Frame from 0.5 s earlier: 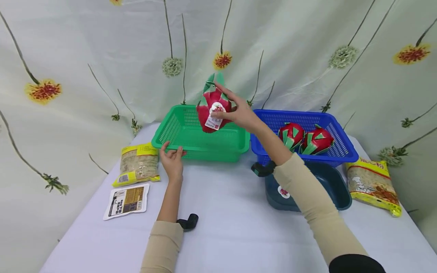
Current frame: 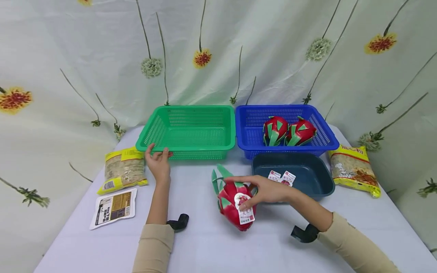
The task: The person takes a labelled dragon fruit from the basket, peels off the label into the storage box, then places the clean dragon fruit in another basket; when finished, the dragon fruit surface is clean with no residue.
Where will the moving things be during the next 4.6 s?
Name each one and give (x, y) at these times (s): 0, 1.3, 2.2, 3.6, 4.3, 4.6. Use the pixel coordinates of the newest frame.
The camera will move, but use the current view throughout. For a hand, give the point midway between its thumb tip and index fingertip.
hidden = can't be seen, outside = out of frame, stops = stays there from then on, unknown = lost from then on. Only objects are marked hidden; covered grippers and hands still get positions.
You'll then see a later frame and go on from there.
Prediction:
red dragon fruit with green tips: (236, 202) (211, 185) (209, 184) (215, 184) stops
white and red fruit label sticker: (244, 208) (221, 187) (218, 182) (271, 165) (300, 184) (300, 182)
left hand: (151, 145) (149, 145) (205, 183) stops
right hand: (224, 190) (214, 180) (218, 173) (268, 154) (287, 174) (285, 175)

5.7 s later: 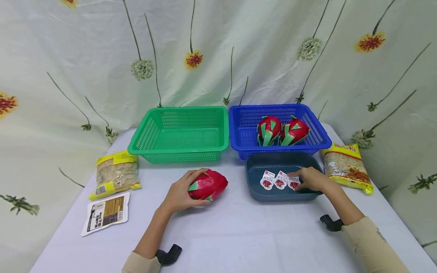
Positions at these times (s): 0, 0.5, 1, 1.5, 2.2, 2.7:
red dragon fruit with green tips: (208, 186) (208, 185) (208, 185) (207, 181) (262, 116) (291, 131)
left hand: (199, 185) (199, 185) (199, 184) (200, 180) (253, 117) (280, 127)
right hand: (282, 182) (283, 182) (283, 181) (302, 133) (307, 137) (306, 137)

